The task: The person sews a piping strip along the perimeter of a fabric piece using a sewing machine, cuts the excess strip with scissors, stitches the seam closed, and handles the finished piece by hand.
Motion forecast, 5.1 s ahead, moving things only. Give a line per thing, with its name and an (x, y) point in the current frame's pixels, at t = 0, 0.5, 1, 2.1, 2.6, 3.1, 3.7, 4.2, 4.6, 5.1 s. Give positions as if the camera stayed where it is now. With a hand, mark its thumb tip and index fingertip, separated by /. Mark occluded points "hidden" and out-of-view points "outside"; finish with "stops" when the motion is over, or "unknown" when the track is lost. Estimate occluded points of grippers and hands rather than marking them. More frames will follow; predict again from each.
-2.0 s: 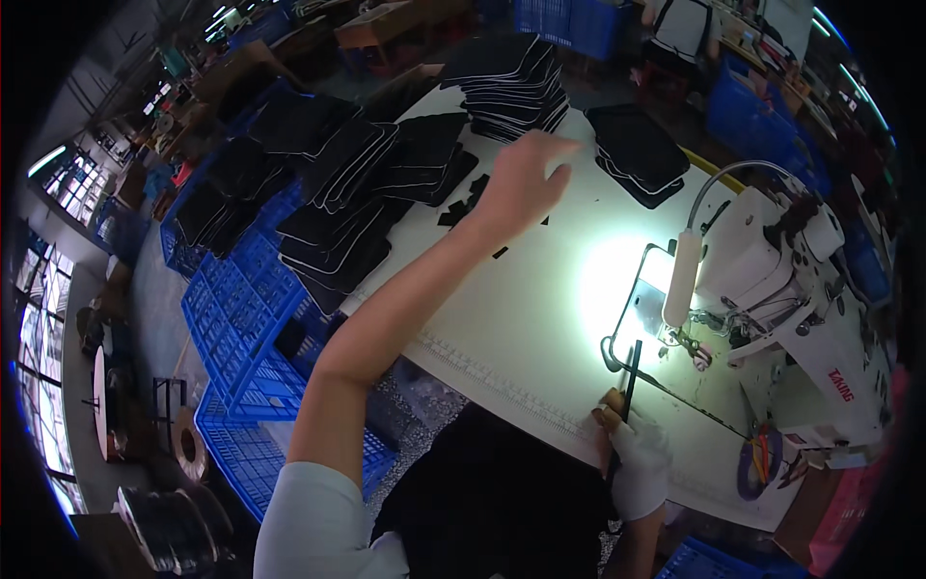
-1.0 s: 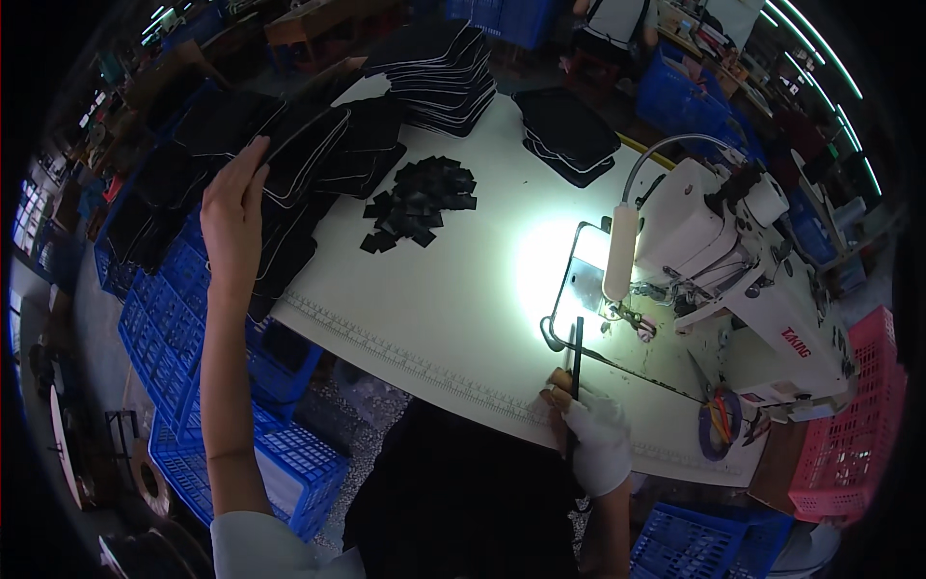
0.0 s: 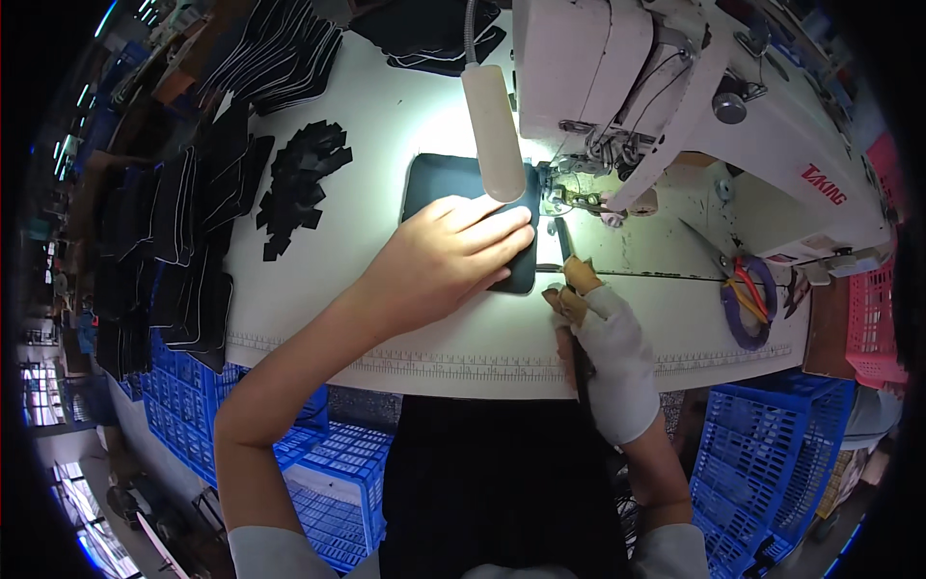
black fabric panel: (466, 210) (478, 208) (474, 203) (478, 153) (489, 142) (489, 154) (493, 216) (495, 226) (508, 236) (500, 231)
black piping strip: (574, 311) (563, 316) (555, 323) (530, 304) (541, 306) (639, 268) (673, 264) (665, 268) (671, 269) (616, 296)
left hand: (498, 273)/(527, 235) (511, 240)/(530, 208) (512, 238)/(544, 218) (496, 179)/(526, 173) (503, 157)/(519, 147) (503, 166)/(536, 183) (516, 209)/(547, 210) (506, 224)/(540, 211) (536, 236)/(557, 216) (530, 250)/(550, 221)
right hand: (557, 327)/(559, 297) (547, 307)/(545, 281) (544, 308)/(546, 276) (533, 305)/(546, 269) (530, 299)/(544, 248) (585, 212)/(592, 188) (602, 224)/(608, 193) (588, 223)/(591, 193) (592, 212)/(595, 182) (561, 240)/(568, 210)

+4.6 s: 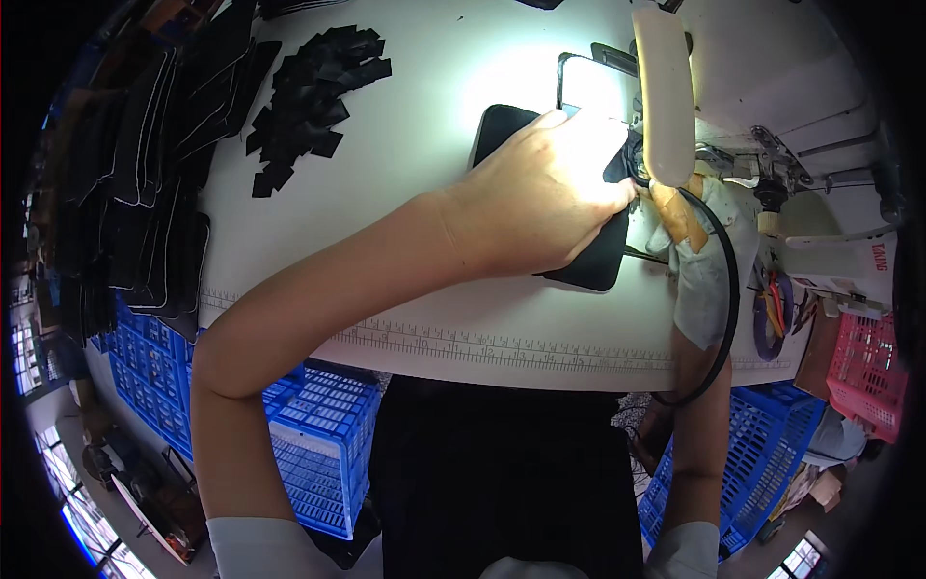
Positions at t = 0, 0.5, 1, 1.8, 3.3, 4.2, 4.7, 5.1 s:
black fabric panel: (553, 197) (550, 190) (548, 171) (549, 99) (540, 116) (546, 194) (542, 185) (548, 163)
black piping strip: (732, 275) (677, 291) (588, 314) (602, 289) (731, 253) (737, 267) (602, 333) (587, 326)
left hand: (605, 209)/(628, 191) (594, 223)/(622, 195) (557, 232)/(596, 216) (555, 139)/(588, 124) (579, 130)/(605, 158) (594, 214)/(622, 193) (573, 260)/(595, 242) (545, 235)/(591, 226)
right hand: (663, 196)/(672, 165) (631, 220)/(637, 187) (590, 326)/(595, 285) (597, 284)/(607, 239) (652, 195)/(656, 169) (651, 192)/(653, 169) (605, 321)/(611, 279) (598, 305)/(600, 289)

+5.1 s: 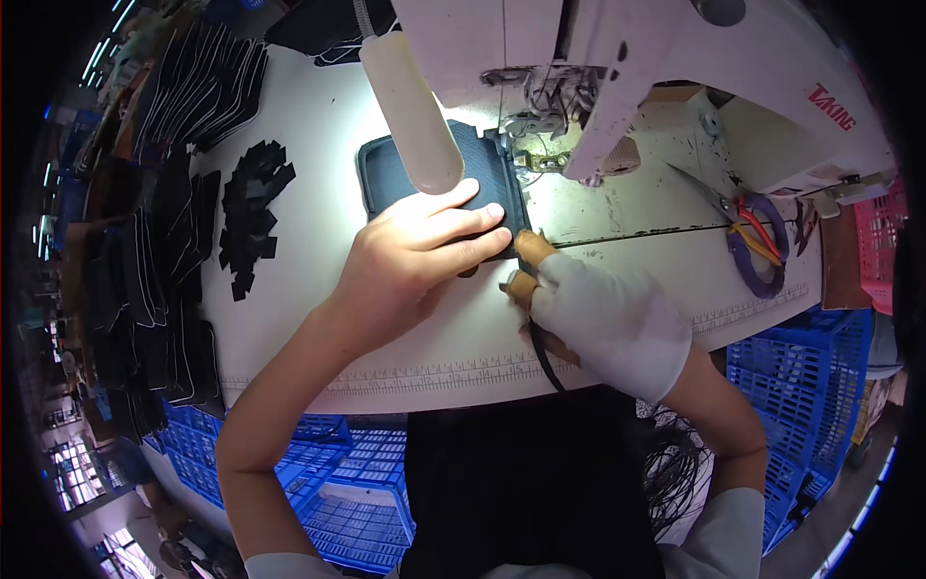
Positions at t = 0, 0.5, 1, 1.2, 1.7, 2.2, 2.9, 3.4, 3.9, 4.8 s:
black fabric panel: (440, 195) (429, 142) (429, 131) (426, 136) (425, 139) (440, 190) (446, 226) (448, 239) (392, 211) (435, 173)
black piping strip: (535, 333) (523, 296) (594, 269) (641, 238) (660, 213) (665, 212) (670, 220) (642, 267) (555, 275) (536, 311)
left hand: (464, 260)/(500, 237) (444, 197)/(483, 173) (454, 145)/(483, 147) (457, 145)/(498, 157) (459, 137)/(497, 153) (474, 178)/(513, 181) (503, 220)/(516, 186) (508, 246)/(521, 202) (473, 206)/(482, 173) (475, 189)/(482, 160)
right hand: (537, 309)/(536, 293) (518, 279)/(520, 254) (534, 229)/(538, 195) (563, 189)/(569, 155) (566, 176)/(564, 144) (562, 177)/(561, 145) (571, 169)/(565, 136) (557, 208)/(548, 181) unknown

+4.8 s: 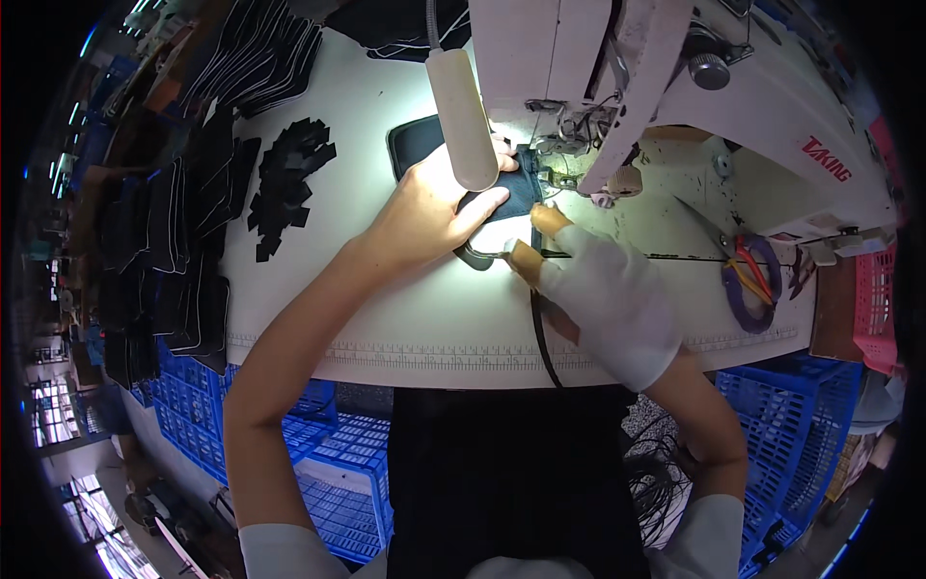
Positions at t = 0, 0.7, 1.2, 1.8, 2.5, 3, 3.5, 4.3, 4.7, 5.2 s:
black fabric panel: (463, 174) (466, 142) (463, 136) (460, 150) (463, 205) (465, 217) (471, 222) (466, 192) (466, 148) (467, 138)
black piping strip: (537, 311) (532, 306) (654, 257) (668, 245) (658, 246) (657, 249) (621, 270) (529, 312) (531, 306) (545, 290)
left hand: (497, 194)/(507, 169) (500, 171)/(512, 151) (502, 158)/(522, 167) (500, 160)/(529, 169) (514, 202)/(530, 189) (515, 216)/(533, 195) (523, 236)/(521, 215) (480, 230)/(513, 205) (479, 178)/(508, 156) (488, 154)/(507, 139)
right hand: (551, 287)/(545, 262) (522, 313)/(517, 273) (577, 188)/(573, 168) (586, 203)/(588, 179) (564, 190)/(565, 164) (566, 193)/(570, 167) (547, 209)/(551, 185) (531, 293)/(537, 276) (527, 293)/(526, 258) (533, 251)/(529, 217)

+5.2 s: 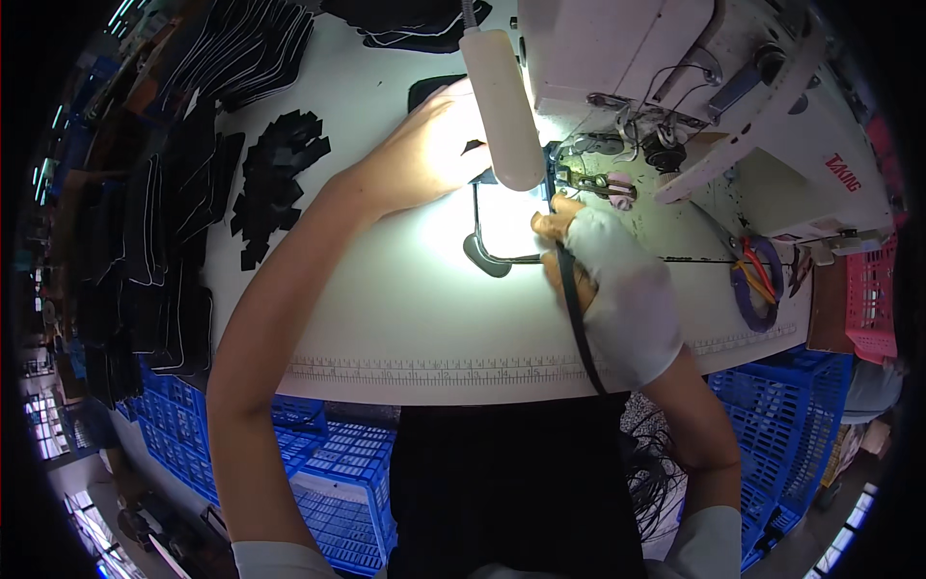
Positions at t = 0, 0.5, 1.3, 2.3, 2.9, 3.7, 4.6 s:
black fabric panel: (477, 133) (474, 133) (470, 195) (479, 231) (476, 218) stops
black piping strip: (570, 297) (671, 259) (688, 253) (660, 267) (559, 321) (582, 295) (582, 295)
left hand: (500, 150)/(519, 135) (520, 159)/(536, 140) (524, 197)/(554, 194) (536, 248)/(552, 214) (503, 263)/(541, 230) (413, 166)/(414, 149) (438, 173)/(420, 164)
right hand: (554, 255)/(551, 219) (591, 194)/(590, 172) (602, 178)/(590, 163) (568, 198)/(557, 169) (543, 318)/(546, 279) (763, 292)/(765, 264) (766, 280)/(770, 240)

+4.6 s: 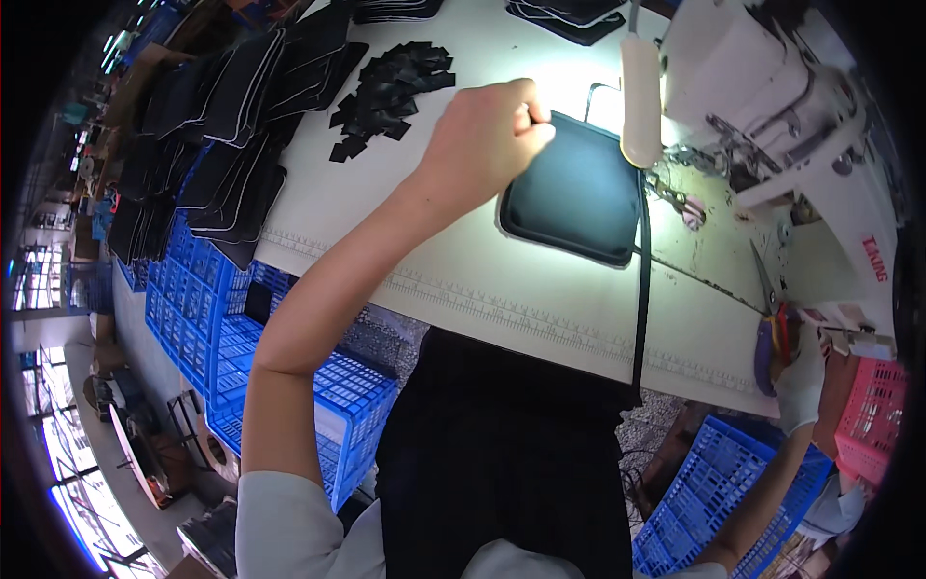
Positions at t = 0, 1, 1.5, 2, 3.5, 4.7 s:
black fabric panel: (573, 188) (579, 183) (588, 182) (569, 181) (551, 181) (550, 182)
black piping strip: (644, 282) (587, 299) (531, 266) (495, 332) (403, 253) (559, 305)
scissors with purple wrapped handle: (774, 321) (716, 271) (725, 304) (705, 289) (689, 292) (696, 295)
small black fabric tab: hidden hidden hidden hidden (442, 68) (629, 160)
left hand: (549, 137)/(535, 124) (608, 227)/(601, 210) (566, 206)/(577, 203) (599, 253)/(628, 231) (441, 63)/(431, 66) (624, 185)/(604, 191)
right hand: (785, 350)/(800, 315) (706, 281)/(742, 320) (713, 322)/(738, 336) (692, 296)/(694, 329) (686, 307)/(703, 318) (671, 302)/(689, 330)

